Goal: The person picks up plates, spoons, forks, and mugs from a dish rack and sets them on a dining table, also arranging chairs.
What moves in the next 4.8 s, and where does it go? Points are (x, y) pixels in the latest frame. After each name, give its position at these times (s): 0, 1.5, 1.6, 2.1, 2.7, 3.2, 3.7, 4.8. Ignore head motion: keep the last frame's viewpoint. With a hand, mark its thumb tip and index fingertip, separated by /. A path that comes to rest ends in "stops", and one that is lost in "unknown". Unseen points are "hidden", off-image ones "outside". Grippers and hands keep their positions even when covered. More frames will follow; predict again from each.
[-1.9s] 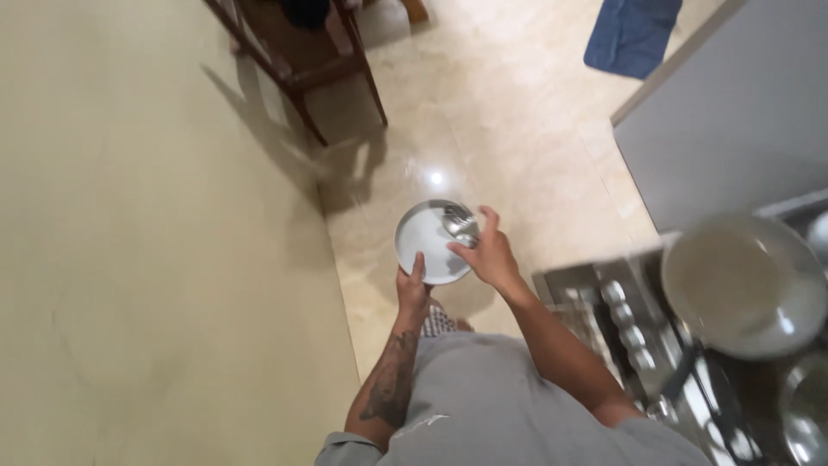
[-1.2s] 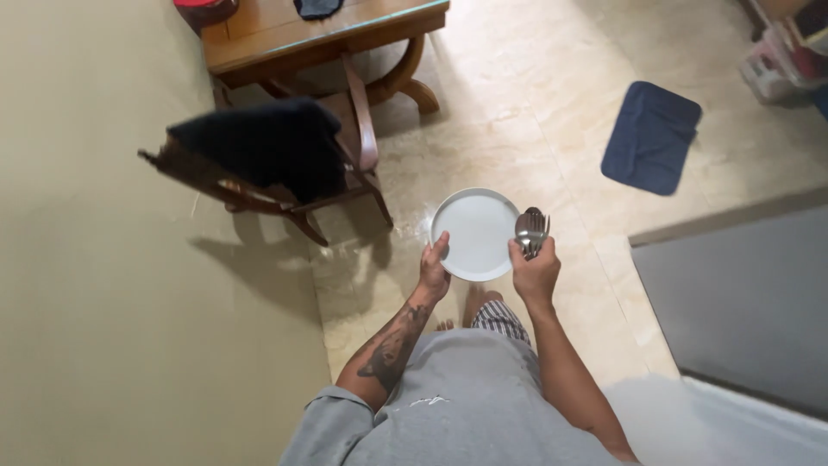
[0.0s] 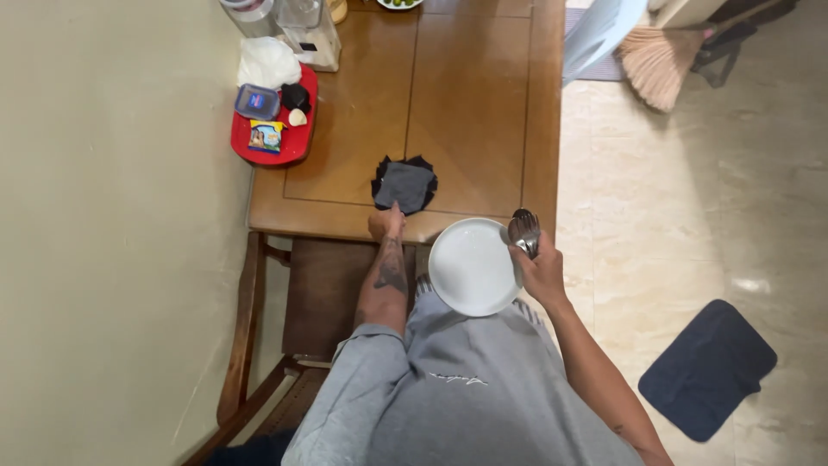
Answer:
pale grey plate: (475, 267) (416, 206) (417, 200) (412, 212) stops
yellow plate: hidden (383, 242) (364, 251) (336, 246) (353, 189) (333, 230) (331, 241) (482, 169)
bunch of spoons and forks: (524, 234) (450, 178) (452, 175) (447, 182) (425, 209) (408, 212) (405, 215) (550, 159)
dark cloth pot holder: (404, 185) (330, 328) stops
left hand: (395, 202)/(400, 217) (359, 247)/(370, 249) (340, 264)/(349, 267) (312, 273)/(320, 270) (323, 218)/(336, 204) (306, 259)/(318, 246) (305, 271)/(317, 256) (440, 174)/(450, 179)
right hand: (512, 248)/(522, 239) (444, 189)/(450, 187) (444, 184)/(449, 180) (437, 192)/(449, 190) (421, 216)/(423, 218) (402, 222)/(408, 219) (397, 222)/(404, 221) (513, 173)/(532, 179)

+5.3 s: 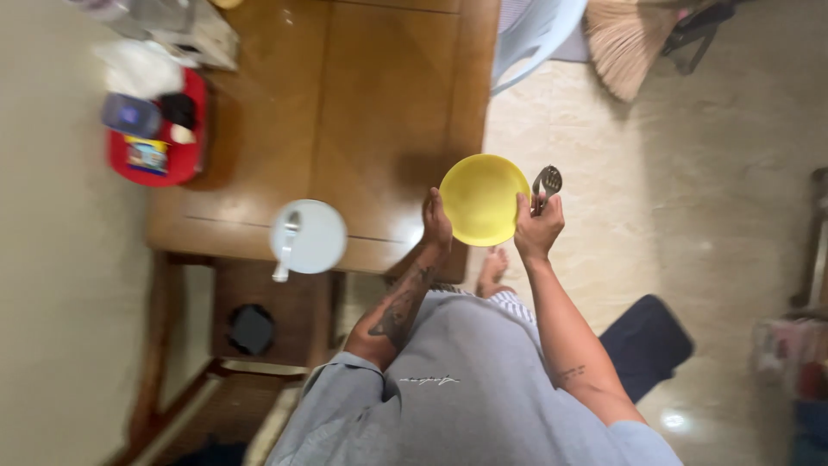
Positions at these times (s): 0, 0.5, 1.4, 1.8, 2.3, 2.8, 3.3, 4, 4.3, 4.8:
yellow plate: (485, 199) (538, 171) (433, 162) (437, 173) stops
pink plate: hidden hidden (373, 217) (409, 201) (441, 22) (451, 21) (441, 19) stops
bunch of spoons and forks: (545, 189) (595, 138) (426, 111) (426, 101) outside outside outside outside outside outside
white plastic chair: (534, 36) (534, 36) (534, 36) (534, 36) (534, 36) outside (532, 23) (567, 50) (561, 55) (615, 13)
left hand: (433, 191)/(456, 192) (484, 177)/(500, 174) (381, 249)/(371, 247) (415, 232)/(405, 229) (432, 59)/(416, 71) (527, 50)/(508, 52) (548, 59)/(548, 47) (608, 90)/(602, 95) (599, 96)/(595, 106) (660, 66)/(650, 65)
right hand: (520, 193)/(533, 203) (582, 145)/(594, 154) (432, 127)/(444, 122) (433, 117)/(441, 114) outside outside outside outside outside outside

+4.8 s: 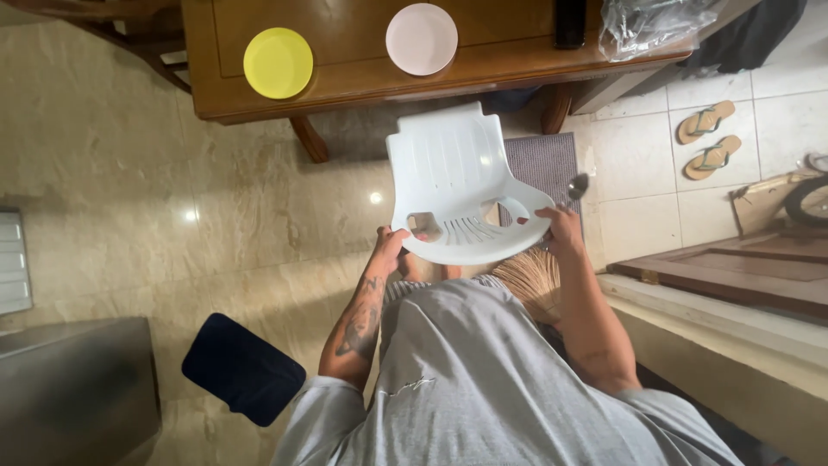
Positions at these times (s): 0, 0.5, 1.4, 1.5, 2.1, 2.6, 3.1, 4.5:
bunch of spoons and forks: (576, 190) (599, 242) hidden hidden (339, 174) (352, 210) (360, 235) (347, 202)
white plastic chair: (459, 194) (460, 214) (385, 269) (357, 268) (183, 223) (291, 248) (317, 231) (322, 214)
left hand: (407, 234)/(413, 230) (372, 242)/(393, 241) outside/(113, 401) outside/(13, 424) outside (183, 278)/(205, 263) (237, 260)/(252, 255) (281, 244)/(270, 233)
right hand: (536, 212)/(536, 206) (547, 255)/(550, 256) (487, 262)/(490, 258) (461, 251)/(464, 248) (291, 180)/(297, 191) (337, 219)/(333, 233) (343, 254)/(356, 252) (344, 218)/(357, 230)

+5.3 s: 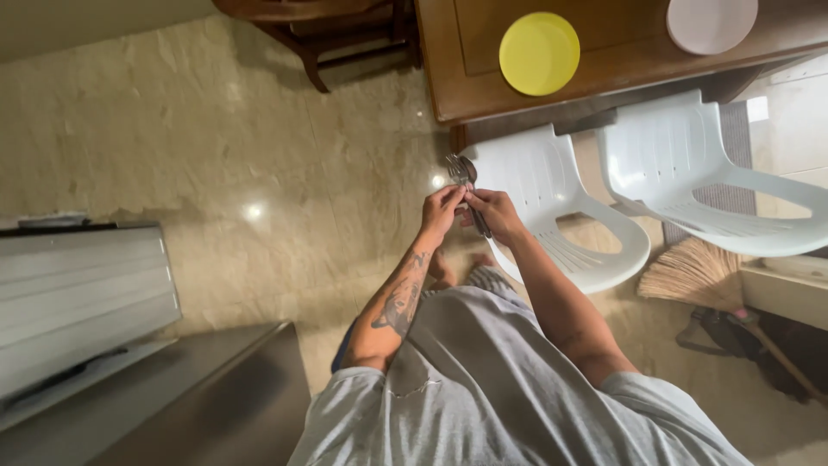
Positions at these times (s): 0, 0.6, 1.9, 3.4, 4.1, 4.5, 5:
bunch of spoons and forks: (468, 186) (524, 78) (534, 49) (527, 38) stops
metal fork: hidden (459, 119) (499, 65) (726, 14) outside outside hidden
left hand: (462, 186)/(468, 186) (461, 117)/(466, 124) (499, 70)/(500, 80) (478, 60)/(479, 50) (448, 50)/(435, 65) (365, 69)/(366, 78) (210, 121)/(217, 133)
right hand: (467, 190)/(459, 196) (518, 92)/(514, 105) (537, 64)/(542, 62) (728, 54)/(729, 47) (494, 49)/(498, 47) (410, 65)/(424, 70) (239, 100)/(253, 102)

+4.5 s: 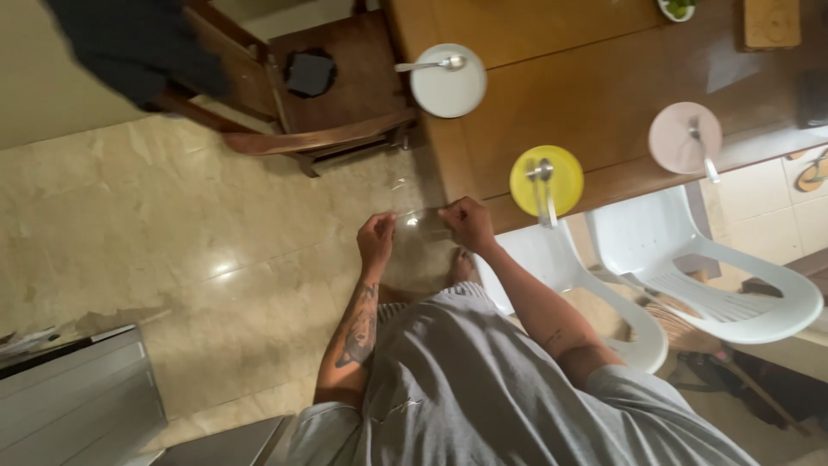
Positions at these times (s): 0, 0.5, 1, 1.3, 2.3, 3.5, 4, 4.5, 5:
left hand: (394, 214)/(394, 220) (234, 270)/(240, 280) (102, 313)/(119, 318) (10, 315)/(33, 316) outside outside outside outside outside
right hand: (441, 213)/(452, 214) (269, 255)/(282, 253) (127, 258)/(142, 254) outside/(13, 248) outside outside outside outside outside

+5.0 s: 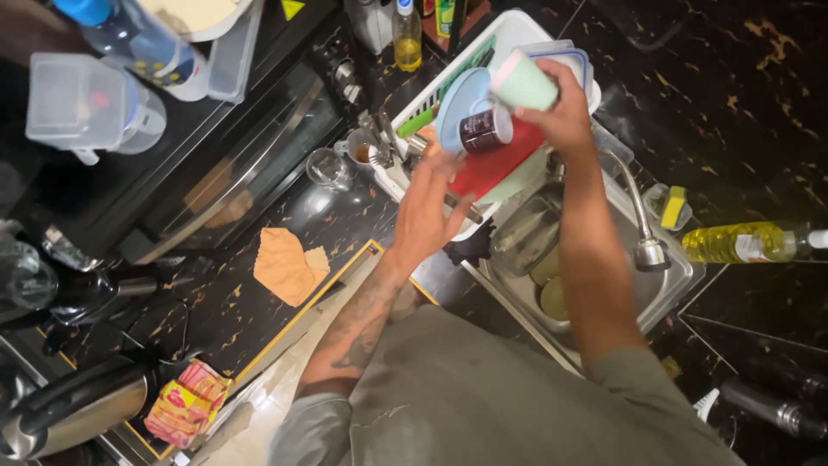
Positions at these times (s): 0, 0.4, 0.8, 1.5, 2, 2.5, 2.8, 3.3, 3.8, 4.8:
mint green cup: (525, 83) (435, 186) (494, 133) (519, 99) (482, 113) (477, 121) (525, 86) (382, 284) outside outside
pink cup: (503, 69) (405, 178) (328, 181) (385, 193) (395, 159) (417, 242) (418, 235) (293, 340) outside outside
dark printed mug: (485, 128) (485, 128) (485, 128) (485, 128) (490, 135) (494, 134) (490, 115) (333, 310) outside outside
left hand: (471, 197)/(460, 167) (425, 187)/(388, 147) (349, 185)/(280, 157) (406, 204)/(378, 161) (404, 174)/(425, 137) (439, 261)/(408, 215) (438, 264)/(414, 211) (273, 367)/(302, 297) outside outside
right hand: (516, 117)/(535, 68) (431, 217)/(442, 169) (501, 155)/(515, 119) (524, 106)/(524, 96) (496, 109)/(493, 108) (487, 123)/(496, 100) (553, 91)/(509, 82) (424, 270)/(356, 291) outside outside

